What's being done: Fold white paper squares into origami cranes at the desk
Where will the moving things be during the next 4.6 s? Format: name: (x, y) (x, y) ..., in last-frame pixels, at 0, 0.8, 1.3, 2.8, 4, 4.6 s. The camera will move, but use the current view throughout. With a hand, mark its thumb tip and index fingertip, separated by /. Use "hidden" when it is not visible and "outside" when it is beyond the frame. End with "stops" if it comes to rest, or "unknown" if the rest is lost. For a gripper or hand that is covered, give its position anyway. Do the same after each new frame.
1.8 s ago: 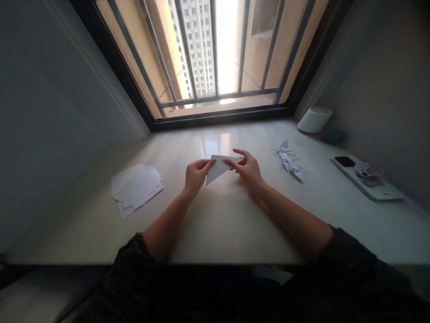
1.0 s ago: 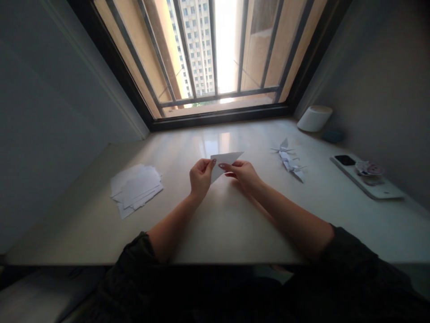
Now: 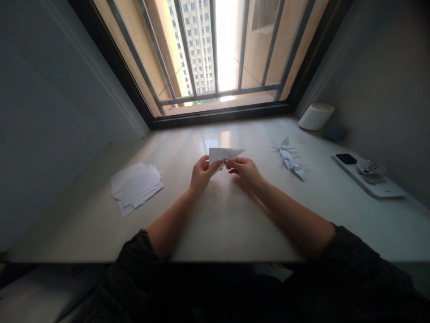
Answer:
white paper square: (220, 158) (220, 157) (216, 156) (219, 170) (206, 161) (212, 165)
left hand: (221, 162)/(219, 160) (227, 164)/(226, 167) (222, 162)/(220, 166) (220, 161)/(220, 165) (201, 149)/(202, 156) (220, 161)/(218, 162)
right hand: (225, 160)/(229, 167) (239, 147)/(238, 151) (242, 143)/(235, 151) (220, 166)/(223, 175) (222, 162)/(220, 161) (223, 163)/(222, 168)

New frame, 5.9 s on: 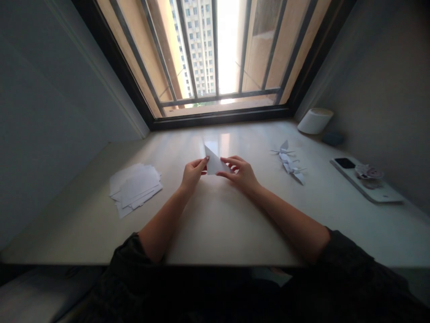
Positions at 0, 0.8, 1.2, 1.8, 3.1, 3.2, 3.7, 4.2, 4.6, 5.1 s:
left hand: (210, 157)/(212, 163) (207, 156)/(211, 161) (213, 160)/(213, 159) (208, 163)/(207, 164) (205, 160)/(206, 164) (205, 160)/(207, 165) (208, 156)/(210, 156) (212, 160)/(209, 154) (213, 161)/(210, 155) (216, 163)/(213, 156)
right hand: (217, 174)/(220, 160) (218, 171)/(218, 161) (226, 162)/(220, 163) (232, 156)/(233, 151) (227, 159)/(227, 163) (228, 158)/(228, 161) (227, 159)/(227, 162) (226, 162)/(224, 157) (226, 162)/(224, 155) (224, 164)/(222, 158)

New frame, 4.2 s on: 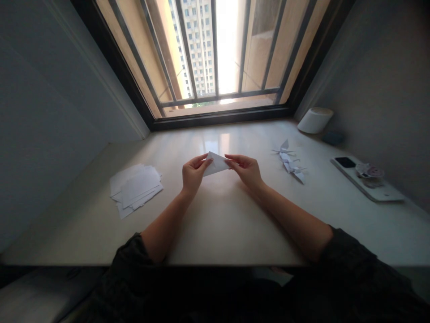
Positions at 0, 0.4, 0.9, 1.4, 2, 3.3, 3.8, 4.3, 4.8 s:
left hand: (213, 159)/(209, 154) (213, 160)/(211, 155) (216, 162)/(214, 156) (216, 162)/(214, 156) (218, 165)/(216, 165) (212, 159)/(209, 167) (211, 159)/(208, 166) (225, 168)/(224, 169) (226, 169)/(225, 172)
right hand: (227, 161)/(225, 156) (227, 161)/(224, 155) (225, 164)/(222, 158) (225, 165)/(222, 156) (224, 166)/(220, 162) (219, 167)/(221, 172) (220, 167)/(223, 173) (223, 165)/(227, 172) (225, 162)/(226, 169)

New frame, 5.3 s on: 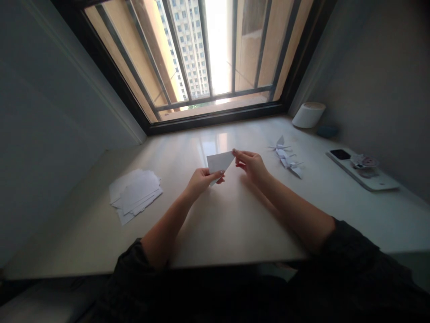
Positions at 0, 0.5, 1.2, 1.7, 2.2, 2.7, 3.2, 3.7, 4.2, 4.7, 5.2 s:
white paper square: (218, 163) (213, 159) (217, 165) (220, 159) (213, 172) (199, 166) (202, 165) (195, 164) (214, 172) (201, 166) (204, 166)
left hand: (226, 173)/(224, 177) (219, 169)/(217, 171) (212, 161)/(213, 164) (217, 164)/(218, 165) (215, 163)/(214, 164) (198, 153)/(197, 155) (200, 155)/(199, 156) (192, 154)/(191, 156) (216, 164)/(216, 165) (201, 156)/(201, 157) (203, 156)/(203, 157)
right hand: (234, 151)/(234, 157) (231, 150)/(227, 157) (227, 155)/(227, 161) (226, 156)/(225, 161) (215, 168)/(216, 174) (213, 173)/(215, 178) (222, 163)/(223, 169) (228, 159)/(227, 165) (219, 167)/(220, 168) (216, 172)/(217, 174) (217, 168)/(217, 169)

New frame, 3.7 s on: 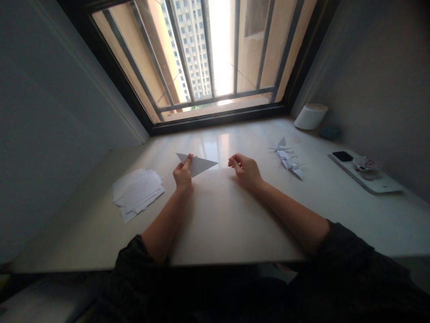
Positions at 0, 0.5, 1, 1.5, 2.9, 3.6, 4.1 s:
white paper square: (196, 164) (215, 172) (202, 166) (205, 166) (214, 163) (210, 165) (218, 162)
left hand: (193, 154)/(193, 156) (217, 164)/(218, 166) (203, 156)/(202, 157) (205, 157)/(205, 158) (208, 159)/(210, 161) (205, 159)/(207, 163) (209, 161)/(210, 165)
right hand: (229, 160)/(228, 166) (220, 167)/(221, 169) (217, 172)/(219, 175) (219, 169)/(219, 169) (224, 163)/(224, 157) (217, 178)/(216, 162) (228, 158)/(228, 169)

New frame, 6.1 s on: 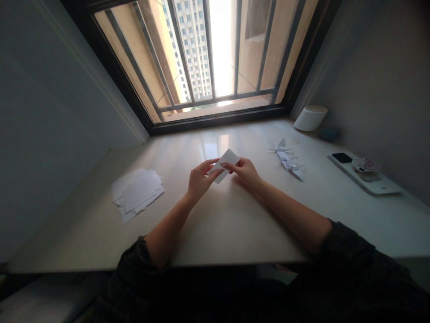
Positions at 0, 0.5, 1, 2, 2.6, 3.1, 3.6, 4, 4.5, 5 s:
white paper square: (225, 164) (223, 168) (222, 169) (221, 166) (219, 165) (219, 165) (222, 155) (219, 158) stops
left hand: (224, 170)/(220, 160) (222, 169)/(218, 159) (219, 168)/(216, 159) (216, 165)/(213, 158) (215, 164)/(211, 157) (214, 164)/(208, 153) (222, 166)/(220, 164) (222, 166)/(222, 170) stops
right hand: (223, 165)/(225, 166) (226, 161)/(225, 154) (226, 162)/(225, 153) (221, 164)/(222, 163) (219, 168)/(222, 172) (220, 169)/(224, 173) (225, 161)/(228, 167) (223, 163)/(227, 169) (228, 157)/(232, 165) (232, 155)/(230, 160)

